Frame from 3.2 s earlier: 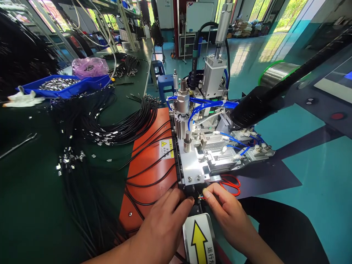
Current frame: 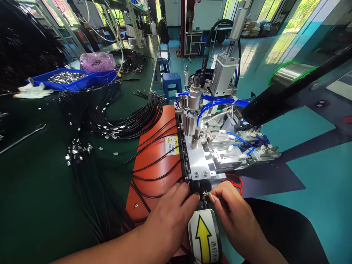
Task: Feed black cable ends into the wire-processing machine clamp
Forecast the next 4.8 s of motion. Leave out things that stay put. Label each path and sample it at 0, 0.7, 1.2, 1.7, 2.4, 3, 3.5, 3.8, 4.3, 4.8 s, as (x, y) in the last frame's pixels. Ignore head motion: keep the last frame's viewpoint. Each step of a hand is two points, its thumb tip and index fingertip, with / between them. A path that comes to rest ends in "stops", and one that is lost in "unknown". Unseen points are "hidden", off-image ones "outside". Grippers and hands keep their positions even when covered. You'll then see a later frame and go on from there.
right hand: (214, 195)/(212, 204) (214, 192)/(211, 200) (212, 197)/(211, 205) (212, 195)/(211, 204) (214, 196)/(203, 192) (215, 194)/(207, 196) (211, 191)/(209, 197) (211, 190)/(210, 198) (213, 186)/(213, 200) (209, 188)/(208, 200)

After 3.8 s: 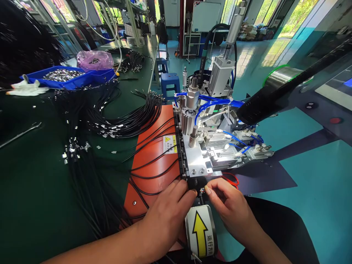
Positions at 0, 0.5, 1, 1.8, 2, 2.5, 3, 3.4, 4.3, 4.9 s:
black cable with stripped end: (199, 191) (199, 191) (198, 191) (198, 191) (198, 190) (171, 199) (155, 194) stops
black cable with stripped end: hidden hidden hidden hidden hidden hidden (193, 225) (201, 199) stops
left hand: (186, 202)/(198, 198) (185, 201)/(198, 198) (184, 203)/(198, 195) (184, 201)/(190, 201) (183, 204)/(191, 200) (168, 230)/(187, 197) (185, 222)/(193, 223) (195, 204)/(198, 207) (195, 201)/(196, 207) (195, 201)/(194, 206)

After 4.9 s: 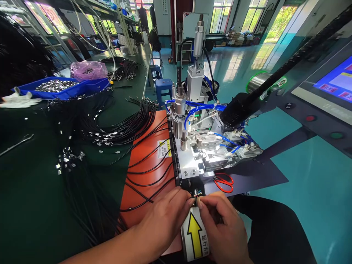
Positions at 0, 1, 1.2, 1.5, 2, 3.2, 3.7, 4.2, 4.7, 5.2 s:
left hand: (189, 202)/(189, 208) (191, 204)/(189, 212) (190, 203)/(188, 211) (191, 202)/(187, 212) (184, 205)/(195, 198) (181, 204)/(194, 196) (182, 204)/(194, 198) (184, 205)/(194, 198) stops
right hand: (200, 201)/(197, 206) (201, 192)/(200, 200) (202, 193)/(201, 202) (202, 192)/(202, 204) (201, 188)/(203, 201) (200, 187)/(201, 198) (200, 187)/(200, 197) (200, 187)/(201, 198) (200, 187)/(200, 197) (199, 195)/(199, 204)

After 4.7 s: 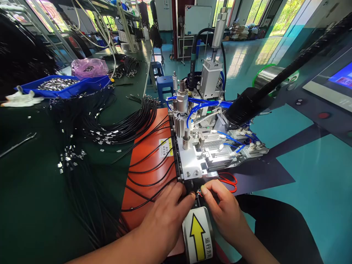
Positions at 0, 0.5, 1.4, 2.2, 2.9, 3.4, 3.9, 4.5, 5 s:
black cable with stripped end: (197, 194) (196, 194) (196, 194) (196, 194) (195, 193) (171, 193) (152, 190) stops
black cable with stripped end: hidden hidden hidden hidden hidden hidden (186, 223) (200, 204) (199, 199)
left hand: (184, 205)/(196, 200) (184, 206)/(195, 201) (182, 205)/(195, 202) (183, 205)/(195, 202) (178, 205)/(187, 203) (169, 215)/(183, 193) (181, 210)/(193, 200) (195, 224)/(200, 208) (193, 207)/(197, 207)
right hand: (203, 187)/(203, 198) (202, 196)/(202, 205) (204, 189)/(197, 193) (203, 187)/(203, 197) (201, 185)/(204, 199) unknown

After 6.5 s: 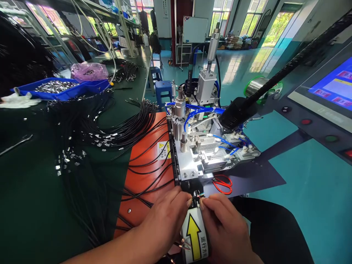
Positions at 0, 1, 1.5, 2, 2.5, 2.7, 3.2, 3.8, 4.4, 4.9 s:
left hand: (188, 205)/(191, 207) (186, 208)/(191, 211) (187, 206)/(191, 209) (190, 205)/(194, 206) (189, 204)/(192, 209) (189, 205)/(193, 208) (181, 204)/(192, 200) (180, 203)/(191, 200) (179, 204)/(190, 202) (182, 208)/(190, 202)
right hand: (204, 204)/(199, 208) (200, 199)/(200, 204) (198, 195)/(199, 203) (202, 195)/(200, 199) (202, 189)/(205, 203) (202, 188)/(205, 203) (198, 186)/(199, 199) (198, 186)/(199, 199) (198, 187)/(197, 198) (200, 188)/(200, 200)

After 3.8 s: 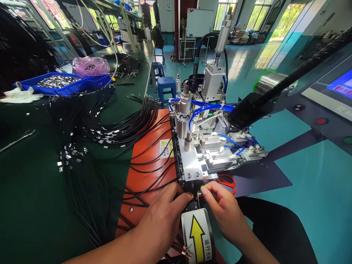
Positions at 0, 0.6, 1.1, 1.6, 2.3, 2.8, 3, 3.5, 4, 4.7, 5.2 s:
black cable with stripped end: (196, 194) (196, 195) (196, 196) (196, 195) (196, 195) (196, 195) (196, 195) (196, 196) (196, 196) (195, 196) (162, 194)
left hand: (183, 204)/(195, 201) (182, 205)/(193, 202) (185, 208)/(193, 203) (186, 204)/(194, 201) (187, 205)/(195, 202) (188, 204)/(195, 202) (187, 205)/(195, 202) (184, 206)/(194, 202) (185, 206)/(194, 202) (178, 209)/(185, 205) (168, 229)/(183, 202)
right hand: (202, 187)/(202, 199) (201, 187)/(201, 198) (204, 189)/(204, 200) (201, 198)/(201, 206) (207, 192)/(204, 196) (204, 191)/(199, 194) (204, 190)/(200, 194) (204, 190)/(203, 198) (201, 188)/(203, 200) (202, 185)/(203, 200) (184, 233)/(183, 242)

